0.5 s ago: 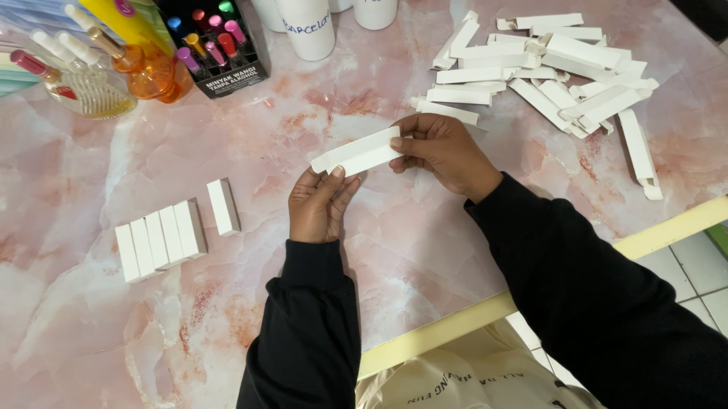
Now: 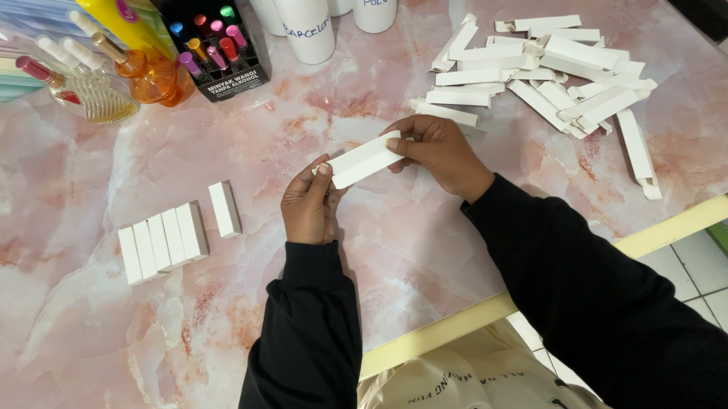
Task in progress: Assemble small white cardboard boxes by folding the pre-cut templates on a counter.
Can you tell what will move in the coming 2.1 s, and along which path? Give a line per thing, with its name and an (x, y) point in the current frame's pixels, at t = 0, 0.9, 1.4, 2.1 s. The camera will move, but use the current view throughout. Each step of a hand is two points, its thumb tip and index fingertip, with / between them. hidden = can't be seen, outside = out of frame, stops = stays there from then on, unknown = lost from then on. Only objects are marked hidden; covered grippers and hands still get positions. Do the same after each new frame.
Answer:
white cardboard box template: (362, 160) (347, 143) (345, 148) (352, 147)
left hand: (327, 164)/(326, 156) (317, 162)/(310, 156) (317, 163)/(310, 156) (327, 163)/(318, 155)
right hand: (387, 143)/(384, 133) (400, 121)/(398, 111) (393, 139)/(393, 128) (383, 151)/(389, 137)

